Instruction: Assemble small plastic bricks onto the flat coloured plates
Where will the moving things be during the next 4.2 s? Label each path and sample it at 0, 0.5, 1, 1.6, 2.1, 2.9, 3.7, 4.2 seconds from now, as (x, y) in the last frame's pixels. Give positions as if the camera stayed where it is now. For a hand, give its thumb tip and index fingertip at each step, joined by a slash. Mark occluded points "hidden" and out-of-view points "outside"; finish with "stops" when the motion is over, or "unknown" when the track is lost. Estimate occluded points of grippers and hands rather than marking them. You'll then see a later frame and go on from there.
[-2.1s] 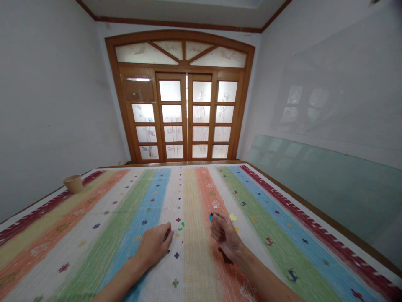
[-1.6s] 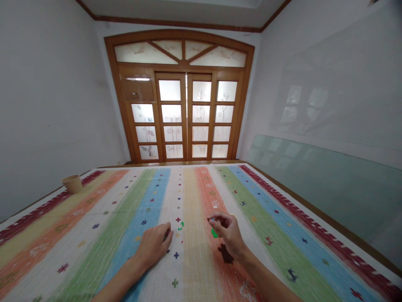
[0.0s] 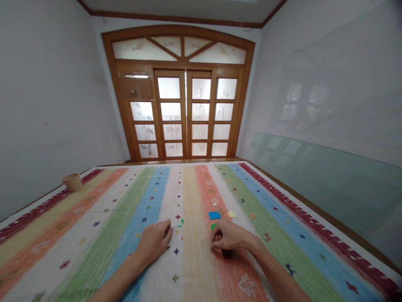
left hand: (171, 228)/(168, 236) (171, 228)/(168, 236) (171, 228)/(168, 235) (172, 228)/(168, 235) (171, 228)/(168, 235) (171, 228)/(167, 236) (171, 227)/(168, 234) (165, 240)/(167, 240)
right hand: (215, 248)/(212, 251) (215, 251)/(214, 255) (216, 250)/(214, 251) (218, 256)/(211, 253) (220, 251)/(214, 250) (222, 249)/(216, 248) (218, 243)/(213, 242) (218, 239)/(210, 240)

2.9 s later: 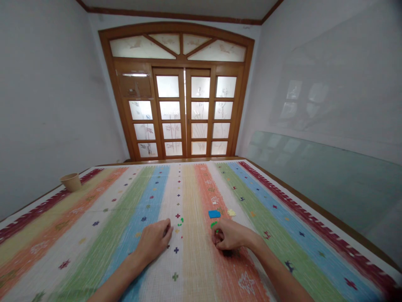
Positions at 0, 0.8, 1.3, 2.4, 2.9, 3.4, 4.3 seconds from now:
small brown brick: hidden (168, 246) (168, 246) (174, 246) (184, 252) (188, 256) (188, 255)
left hand: (171, 227)/(167, 235) (171, 226)/(168, 233) (165, 239)/(167, 239) (171, 245)/(174, 244) (181, 255)/(185, 254) (184, 256)/(187, 257) (168, 224)/(166, 229)
right hand: (222, 248)/(216, 246) (218, 242)/(212, 241) (218, 237)/(210, 239) (215, 238)/(208, 239) (205, 247)/(199, 247) (195, 259)/(192, 255) (192, 258)/(189, 256)

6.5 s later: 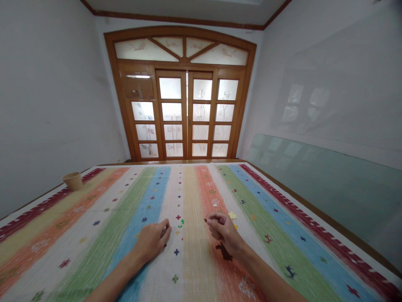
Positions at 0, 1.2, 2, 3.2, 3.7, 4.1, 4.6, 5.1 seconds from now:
small brown brick: (205, 220) (199, 244) (201, 249) (211, 251) (213, 252) hidden hidden hidden
right hand: (207, 221)/(209, 224) (203, 245)/(200, 245) (206, 252)/(199, 249) (217, 251)/(209, 253) (221, 251)/(212, 254) (221, 255)/(211, 254) (223, 255)/(215, 256) (224, 253)/(217, 256)

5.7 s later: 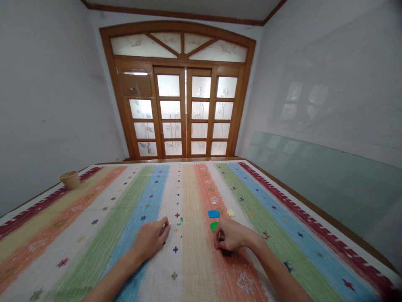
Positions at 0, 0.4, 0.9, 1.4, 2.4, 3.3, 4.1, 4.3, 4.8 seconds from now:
small brown brick: (165, 242) (165, 242) (165, 242) (165, 242) (164, 243) (170, 248) (178, 250) stops
left hand: (169, 225)/(167, 230) (169, 225)/(166, 230) (169, 226)/(166, 230) (169, 226)/(167, 231) (159, 245)/(165, 243) (169, 246)/(171, 248) (178, 249)/(181, 250) (176, 242)/(177, 243) (164, 226)/(164, 226)
right hand: (225, 245)/(217, 251) (223, 247)/(217, 248) (223, 245)/(218, 248) (222, 244)/(216, 244) (217, 238)/(213, 238) (214, 237)/(208, 239) (209, 246)/(203, 247) (205, 247)/(199, 248) (189, 263)/(181, 249)

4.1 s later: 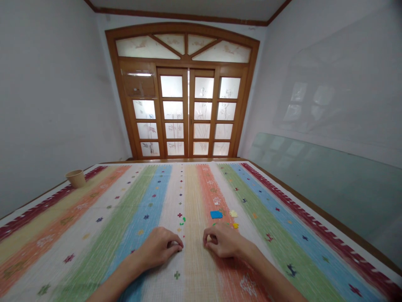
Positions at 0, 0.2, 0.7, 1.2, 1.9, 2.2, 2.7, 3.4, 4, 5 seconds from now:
small brown brick: (180, 249) (181, 248) (181, 248) (181, 249) (183, 252) (184, 254) (183, 253) (190, 237) (194, 234) (206, 218)
left hand: (180, 248)/(183, 250) (178, 241)/(180, 242) (167, 225)/(167, 226) stops
right hand: (211, 246)/(205, 248) (208, 247)/(202, 248) (192, 263)/(184, 248) (189, 264)/(182, 250) (187, 256)/(184, 250) (186, 255)/(183, 253) (185, 256)/(182, 253) (192, 238)/(190, 237) (196, 236)/(194, 235) (209, 220)/(206, 221)

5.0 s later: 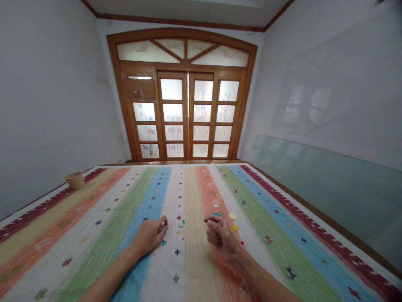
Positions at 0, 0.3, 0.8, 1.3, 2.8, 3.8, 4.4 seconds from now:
small brown brick: (205, 221) (210, 218) (217, 216) (214, 239) (216, 259) hidden hidden
right hand: (208, 223)/(205, 223) (212, 220)/(209, 221) (219, 219)/(216, 220) (216, 242)/(214, 241) (219, 259)/(212, 258) (221, 255)/(217, 255) (222, 254)/(219, 255)

